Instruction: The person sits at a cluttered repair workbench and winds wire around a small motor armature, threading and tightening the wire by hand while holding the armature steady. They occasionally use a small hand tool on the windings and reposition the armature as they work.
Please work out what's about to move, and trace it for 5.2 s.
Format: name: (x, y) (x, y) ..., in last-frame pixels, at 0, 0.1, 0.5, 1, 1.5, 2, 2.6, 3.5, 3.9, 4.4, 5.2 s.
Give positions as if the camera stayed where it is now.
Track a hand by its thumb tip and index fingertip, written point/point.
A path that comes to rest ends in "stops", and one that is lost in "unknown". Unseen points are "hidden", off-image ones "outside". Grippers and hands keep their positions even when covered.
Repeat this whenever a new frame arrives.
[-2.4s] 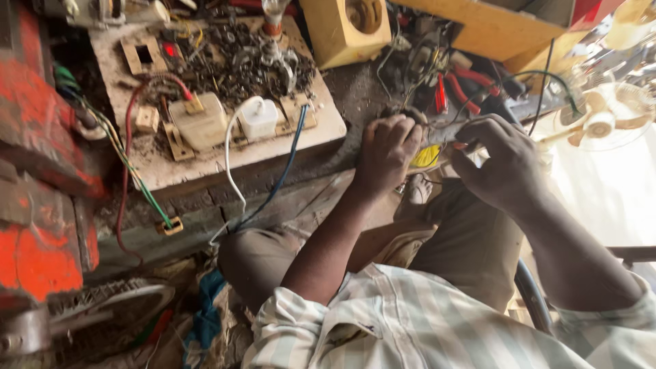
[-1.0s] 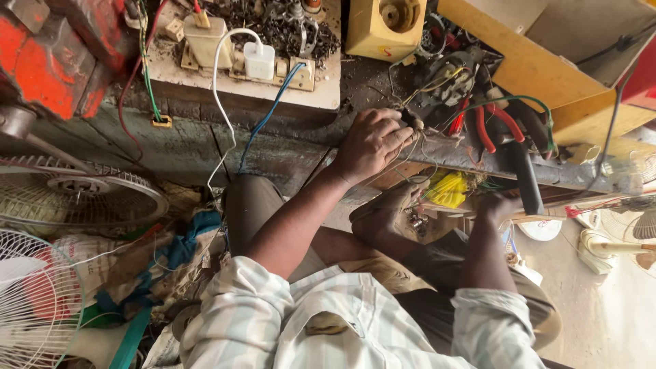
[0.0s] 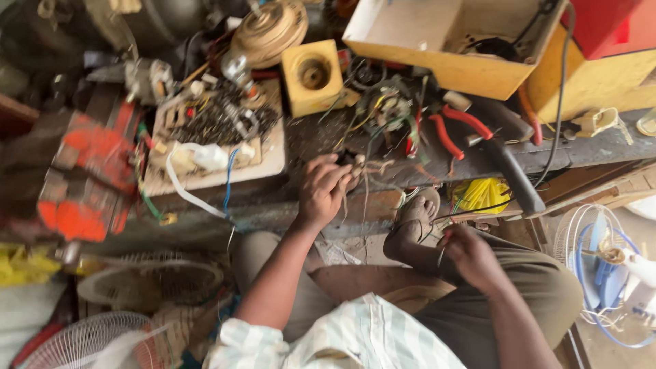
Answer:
small motor armature with leads: (348, 166) (348, 165) (357, 168) (364, 179) (356, 168) (348, 167) (349, 164) stops
small orange-handled tool: hidden hidden hidden hidden hidden (390, 260) (381, 263) (379, 223) (370, 226) (387, 218) (388, 221)
thin pale winding wire: hidden hidden hidden hidden hidden hidden hidden (343, 193) (348, 208) (355, 200) (355, 203)
left hand: (349, 176)/(349, 166) (349, 177)/(349, 167) (361, 193)/(362, 177) (368, 210)/(376, 199) (363, 191)/(362, 175) (350, 192)/(348, 181) (349, 183)/(347, 172) (349, 189)/(346, 178) (346, 193)/(344, 184) (347, 186)/(345, 178) (347, 192)/(344, 184)
right hand: (441, 237)/(436, 227) (421, 248)/(412, 237) (377, 306)/(376, 298) (365, 278)/(368, 272) (348, 291)/(354, 281) (374, 267)/(383, 257) (369, 268)/(373, 258) (359, 227)/(366, 207) (354, 223)/(357, 215) (375, 208)/(375, 196) (375, 210)/(375, 200)

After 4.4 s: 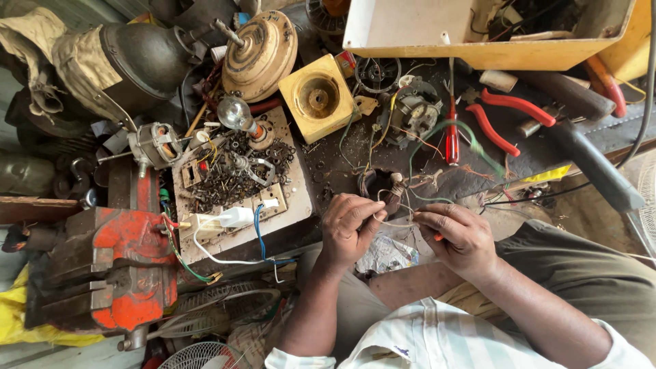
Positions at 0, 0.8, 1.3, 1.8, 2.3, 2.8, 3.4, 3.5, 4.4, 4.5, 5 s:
small motor armature with leads: (381, 189) (381, 189) (381, 189) (381, 189) (381, 189) (381, 189) (385, 192) (385, 192) (394, 192) (395, 191) (386, 188)
small orange-handled tool: (438, 237) (439, 239) (429, 243) (429, 244) (429, 231) (431, 227) (433, 217) (433, 216) (439, 204) (437, 205) (430, 225)
left hand: (384, 212)/(380, 205) (385, 215)/(380, 209) (386, 215)/(381, 208) (389, 217)/(384, 209) (390, 217)/(385, 209) (392, 215)/(383, 199) (388, 206)/(377, 179) (388, 206)/(378, 177) (393, 200)/(386, 170) (392, 200)/(383, 170) (372, 210)/(365, 186)
right hand: (421, 225)/(418, 215) (422, 226)/(419, 218) (413, 232)/(411, 224) (416, 233)/(413, 222) (413, 227)/(414, 206) (413, 221)/(415, 208) (410, 213)/(414, 204) (410, 212)/(415, 201) (412, 210)/(416, 198) (411, 211)/(416, 198) (407, 226)/(411, 205)

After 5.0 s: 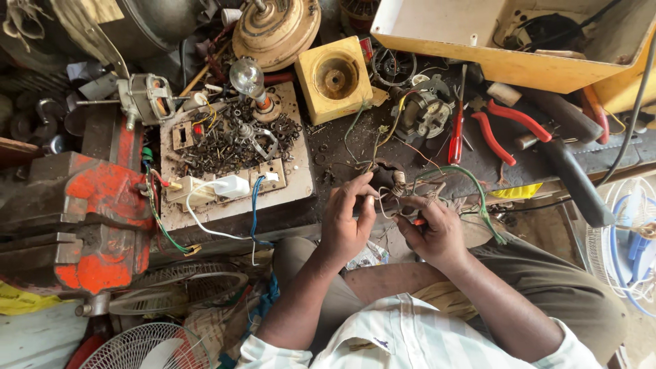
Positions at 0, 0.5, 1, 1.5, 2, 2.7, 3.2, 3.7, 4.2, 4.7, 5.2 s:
small orange-handled tool: (419, 222) (425, 208) (420, 215) (419, 213) (414, 216) (414, 211) (414, 209) (413, 207) (413, 201) (412, 195) (411, 196)
thin pale winding wire: (385, 209) (384, 201) (384, 200) (382, 207) (386, 211) (388, 217) (390, 220) (390, 221) (376, 206) (376, 201) (369, 195)
left hand: (370, 199)/(369, 174) (361, 205)/(359, 182) (362, 210)/(358, 184) (361, 216)/(357, 189) (360, 226)/(356, 199) (360, 237)/(357, 211) (364, 243)/(363, 220) (374, 248)/(375, 228) (366, 240)/(366, 217) (356, 221)/(351, 196) (351, 188)/(345, 161)
right hand: (397, 221)/(404, 200) (405, 206)/(407, 196) (401, 213)/(407, 203) (400, 213)/(402, 202) (390, 213)/(401, 200) (392, 208)/(399, 198) (393, 206)/(397, 197) (390, 206)/(399, 198) (393, 199)/(402, 195) (391, 195)/(402, 193) (392, 194)/(402, 192)

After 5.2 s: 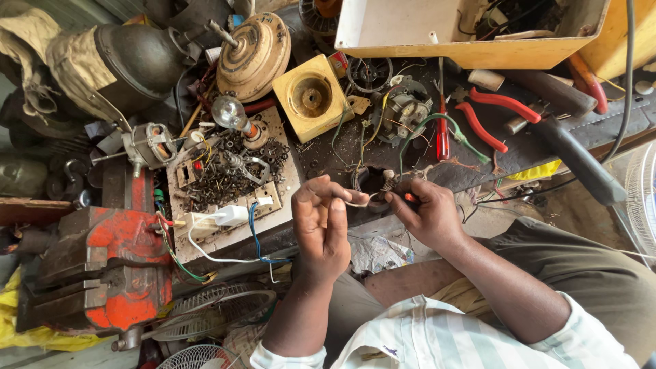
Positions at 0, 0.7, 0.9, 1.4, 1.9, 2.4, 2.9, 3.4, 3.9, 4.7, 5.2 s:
small orange-handled tool: (409, 197) (399, 194) (397, 195) (392, 194) (395, 193) (395, 194) (424, 201) (428, 249) (450, 238) (466, 254) (467, 256)
thin pale winding wire: (362, 204) (365, 174) (368, 170) (371, 169) (360, 166) (350, 170) (371, 185) (392, 207) (407, 223) (404, 225) (420, 248)
left hand: (338, 202)/(327, 177) (353, 144)/(344, 117) (357, 127)/(349, 102) (357, 123)/(347, 96) (331, 123)/(317, 98) (306, 133)/(286, 111) (347, 180)/(347, 169) (407, 243)/(413, 237) (419, 250)/(409, 215) (411, 251)/(412, 241) (429, 264)/(428, 252)
right hand: (389, 198)/(400, 194) (381, 196)/(392, 189) (383, 196)/(395, 194) (373, 200)/(392, 193) (376, 193)/(389, 190) (378, 193)/(390, 188) (399, 198)/(416, 206) (399, 248)/(398, 227) (417, 244)/(416, 237) (428, 260)/(428, 234) (434, 265)/(433, 258)

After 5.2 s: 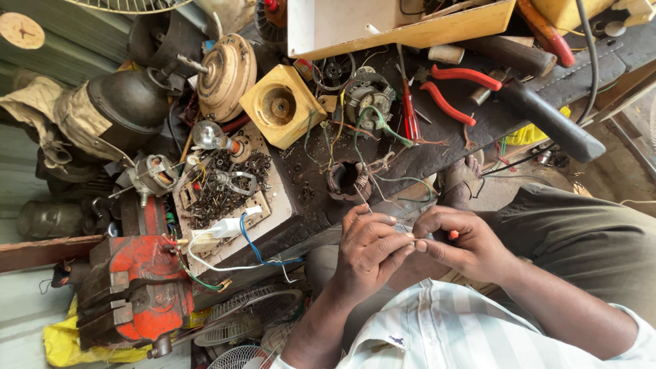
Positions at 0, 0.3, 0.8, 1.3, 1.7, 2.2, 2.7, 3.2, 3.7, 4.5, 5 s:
small orange-handled tool: (452, 235) (445, 240) (447, 261) (457, 255) (470, 243) (466, 236) (444, 241) (429, 220) (429, 241) (409, 223) (425, 229)
thin pale winding wire: (404, 234) (406, 234) (404, 236) (401, 238) (408, 227) (397, 216) (389, 202) (394, 201) (387, 207) (384, 207) (380, 217)
left hand: (413, 248)/(409, 237) (414, 248)/(412, 242) (408, 245)/(405, 239) (391, 241)/(395, 231) (387, 220)/(384, 206) (371, 198)/(360, 179) (382, 202)/(361, 186) (388, 201)/(365, 185) (388, 202)/(366, 186) (384, 207)/(361, 188) (383, 211)/(359, 188)
right hand: (421, 248)/(420, 241) (420, 247)/(419, 252) (417, 255)/(416, 236) (426, 257)/(426, 249) (438, 251)/(441, 247) (439, 242)/(442, 237) (426, 244)/(421, 222) (410, 212)/(407, 202) (409, 225)/(403, 217) (401, 224)/(396, 213) (404, 218)/(403, 210)

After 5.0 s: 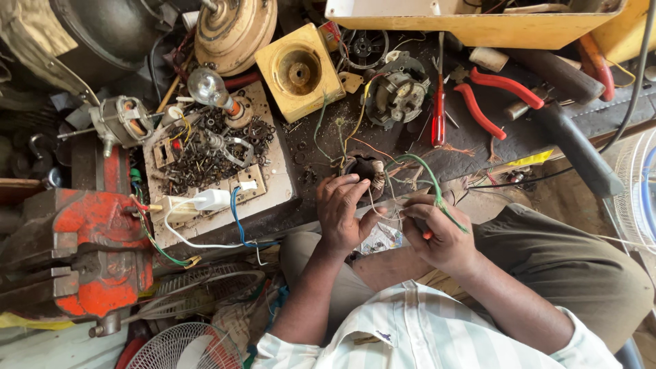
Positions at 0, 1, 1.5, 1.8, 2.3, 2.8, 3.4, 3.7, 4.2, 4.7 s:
small orange-handled tool: (426, 235) (419, 248) (425, 234) (430, 236) (415, 224) (410, 218) (412, 219) (413, 213) stops
thin pale winding wire: (381, 214) (373, 219) (375, 218) (372, 219) (364, 216) (364, 217) (364, 214) (365, 214) (371, 216) (370, 217)
right hand: (406, 220)/(409, 211) (396, 240)/(397, 225) (410, 222)/(405, 208) (404, 219)/(404, 209) (395, 210)/(390, 198) (390, 208)/(384, 195) (389, 207)/(387, 195) (392, 201)/(391, 186) (392, 204)/(396, 185) (390, 201)/(390, 189)

